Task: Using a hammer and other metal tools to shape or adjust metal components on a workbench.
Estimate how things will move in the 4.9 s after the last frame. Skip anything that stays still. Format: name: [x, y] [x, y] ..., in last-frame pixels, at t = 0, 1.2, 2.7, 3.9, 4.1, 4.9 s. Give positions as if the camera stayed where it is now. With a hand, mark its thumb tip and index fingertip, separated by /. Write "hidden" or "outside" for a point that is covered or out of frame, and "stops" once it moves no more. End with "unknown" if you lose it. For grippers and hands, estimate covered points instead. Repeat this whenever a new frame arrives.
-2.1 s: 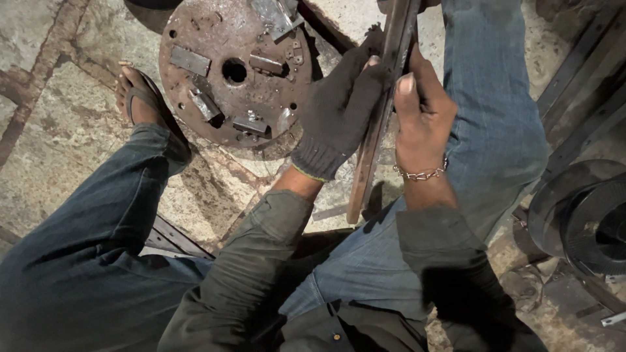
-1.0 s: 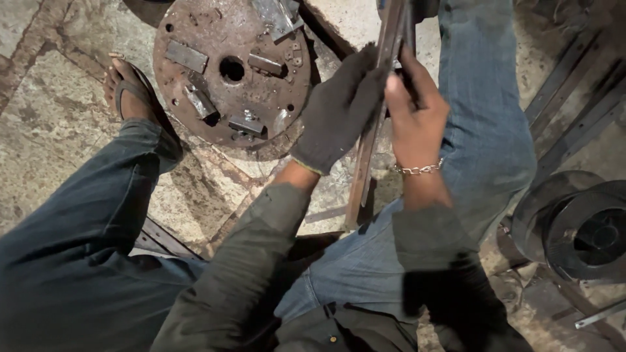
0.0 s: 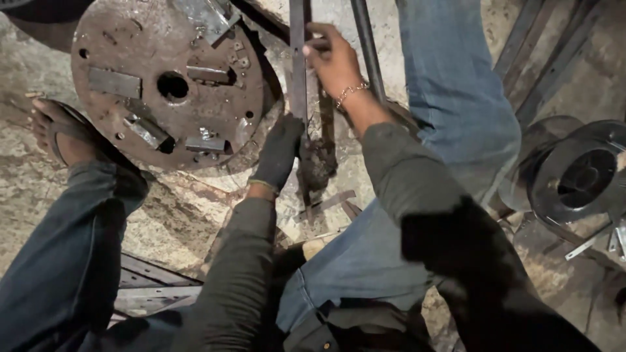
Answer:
flat steel bar with holes: [298, 64] [304, 39] [302, 60] [310, 61] [311, 70] [305, 80]
blue-headed hammer: [367, 44] [326, 26] [323, 31] [323, 8] [327, 15] [366, 7]
left hand: [299, 122]/[303, 127] [306, 62]/[304, 82] [307, 92]/[305, 103] [314, 130]/[313, 126] [316, 128]/[310, 140] [305, 152]/[296, 154]
right hand: [305, 50]/[315, 24] [328, 44]/[346, 44] [325, 48]/[340, 47] [324, 34]/[338, 34] [322, 35]/[334, 32] [351, 28]/[368, 20]

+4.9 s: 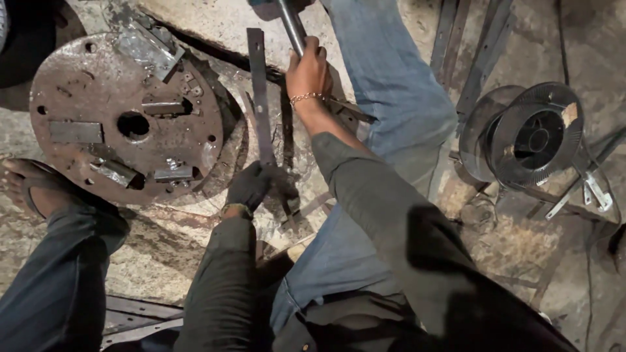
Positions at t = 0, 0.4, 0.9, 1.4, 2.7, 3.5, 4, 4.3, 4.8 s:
rusty T-shaped metal rod: [268, 161] [268, 161] [268, 161] [268, 161] hidden hidden [254, 172] [280, 156] [275, 140]
flat steel bar with holes: [261, 103] [259, 107] [254, 105] [235, 91] [45, 204] hidden hidden hidden hidden
blue-headed hammer: [294, 29] [289, 40] [277, 67] stops
left hand: [274, 167]/[267, 172] [278, 174]/[278, 180] [279, 168]/[287, 177] [253, 134]/[263, 154] [232, 196]/[234, 198] [211, 209]/[205, 210] [265, 179]/[249, 181] [292, 166]/[276, 169] [288, 149]/[273, 152]
right hand: [291, 51]/[305, 41] [277, 73]/[285, 59] [255, 120]/[259, 99] [243, 95]/[242, 83] [125, 209]/[88, 192] [130, 170]/[92, 163] [444, 50]/[467, 12] [486, 57]/[500, 52] [470, 79]/[478, 79]

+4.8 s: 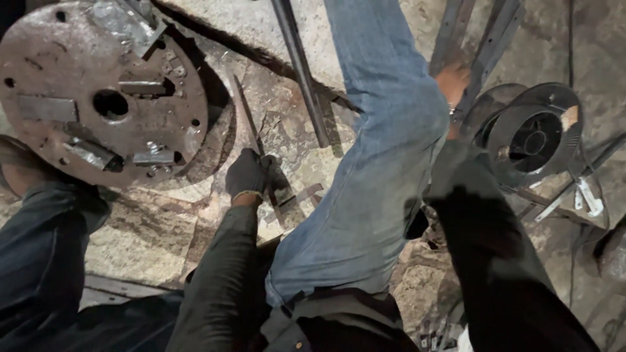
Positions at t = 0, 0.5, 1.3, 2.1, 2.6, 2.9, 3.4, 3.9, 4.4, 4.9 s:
rusty T-shaped metal rod: [256, 150] [248, 155] [232, 179] [120, 222] [158, 191] [150, 194] [149, 195] [150, 194] [144, 198] [150, 198]
flat steel bar with slots and rust streak: [458, 39] [424, 37] [451, 42] [194, 106] [188, 112] [190, 112] [193, 109] [196, 105] [195, 104] [195, 111]
left hand: [270, 158]/[255, 161] [260, 163]/[247, 165] [251, 170]/[240, 172] [153, 115]/[149, 95] [166, 107]/[158, 87] [167, 108]/[156, 82] [164, 108]/[157, 82] [164, 108]/[158, 83] [162, 109]/[156, 83] [162, 110]/[154, 87]
right hand: [447, 88]/[454, 87] [425, 84]/[430, 85] [418, 73]/[415, 59] [218, 148]/[217, 137] [206, 150]/[207, 143] [206, 147]/[208, 141] [206, 146]/[207, 137] [207, 141]/[208, 130] [207, 141]/[211, 133] [203, 145]/[209, 136]

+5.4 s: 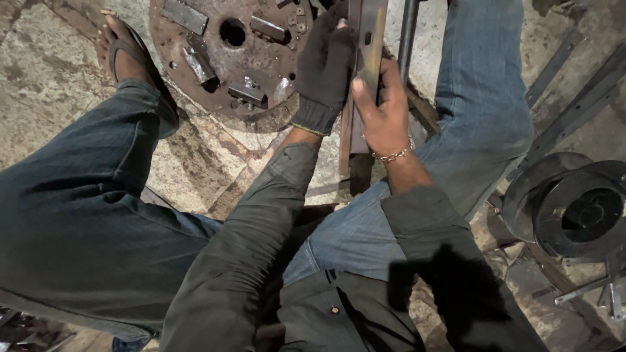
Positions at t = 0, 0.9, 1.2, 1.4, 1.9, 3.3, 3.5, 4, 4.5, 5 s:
rusty T-shaped metal rod: [349, 83] [352, 75] [349, 76] [351, 76] [354, 78] [360, 76] [361, 79] [357, 82] [365, 87] [362, 86]
flat steel bar with slots and rust streak: [371, 41] [376, 44] [368, 48] [371, 49] [376, 50] [381, 50] [381, 51] [377, 50] [386, 51] [371, 53]
left hand: [340, 32]/[343, 7] [342, 30]/[344, 3] [337, 32]/[341, 12] [341, 35]/[343, 9] [345, 41]/[345, 9] [357, 36]/[354, 7] [360, 40]/[355, 7] [351, 34]/[354, 12] [365, 35]/[364, 10] [344, 51]/[340, 27]
right hand: [356, 81]/[362, 73] [374, 74]/[385, 48] [360, 79]/[375, 52] [362, 78]/[378, 49] [367, 79]/[382, 49] [371, 78]/[377, 51] [376, 75]/[380, 53] [376, 69]/[374, 48] [390, 72]/[385, 48] [381, 69]/[373, 51]

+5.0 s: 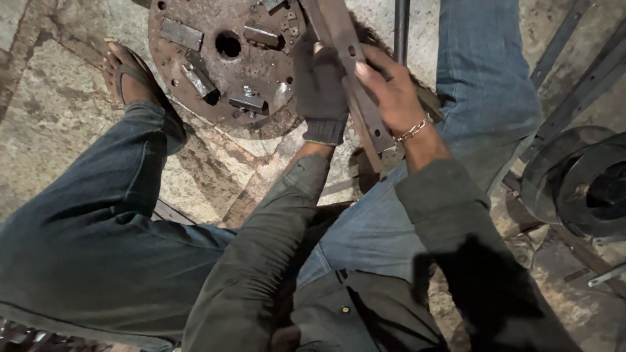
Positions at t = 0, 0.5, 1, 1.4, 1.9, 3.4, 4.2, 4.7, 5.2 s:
rusty T-shaped metal rod: [345, 86] [338, 83] [345, 87] [339, 84] [339, 83] [276, 110] stops
flat steel bar with slots and rust streak: [349, 53] [342, 56] [351, 53] [348, 53] [350, 55] [246, 46] [254, 51] [249, 80] [254, 79]
blue-headed hammer: [402, 34] [402, 34] [402, 34] [402, 34] [402, 34] [365, 3] [284, 25] [242, 76] [251, 61]
left hand: [321, 54]/[315, 31] [315, 65]/[301, 39] [325, 49]/[319, 24] [320, 48]/[321, 30] [328, 52]/[326, 32] [249, 92]/[235, 90] [254, 94]/[245, 90] [257, 96]/[248, 96] [237, 104]/[238, 104]
right hand: [360, 67]/[351, 50] [354, 73]/[348, 54] [359, 70]/[350, 52] [355, 71]/[346, 50] [351, 78]/[349, 54] [365, 33]/[392, 6] [317, 51]/[332, 55] [281, 97]/[301, 87] [290, 83]/[309, 79]

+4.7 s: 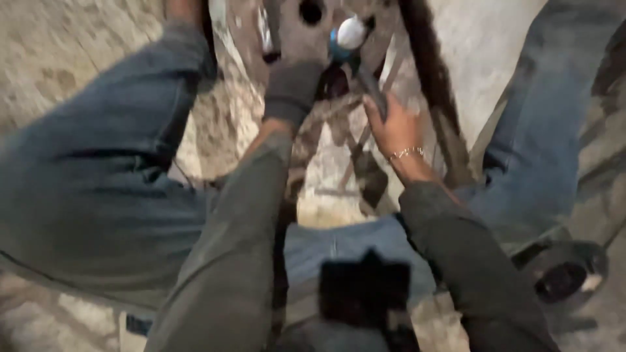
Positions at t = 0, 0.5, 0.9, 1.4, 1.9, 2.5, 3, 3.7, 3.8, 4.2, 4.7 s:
flat steel bar with slots and rust streak: [330, 61] [333, 61] [342, 50] [358, 36] [340, 44] [342, 49] [344, 47] [343, 49] [341, 58] [335, 56] [347, 49]
blue-headed hammer: [366, 76] [386, 68] [391, 61] [397, 58] [394, 55] [386, 48] [384, 58] [397, 46] [381, 60] [378, 58] [383, 61]
left hand: [330, 81]/[319, 75] [303, 78]/[303, 78] [329, 78]/[322, 68] [346, 63]/[339, 45] [323, 77]/[321, 69] [313, 79]/[310, 77] [326, 69]/[322, 61] [319, 73]/[317, 71] [313, 83]/[312, 81] [308, 80]/[308, 80] [328, 77]/[323, 62]
right hand: [365, 101]/[381, 98] [384, 95]/[396, 96] [385, 87]/[400, 89] [397, 88]/[412, 81] [390, 83]/[399, 88] [385, 70]/[401, 78] [386, 86]/[402, 81] [389, 74]/[408, 73] [379, 83]/[396, 85] [377, 80]/[392, 87] [384, 87]/[401, 86]

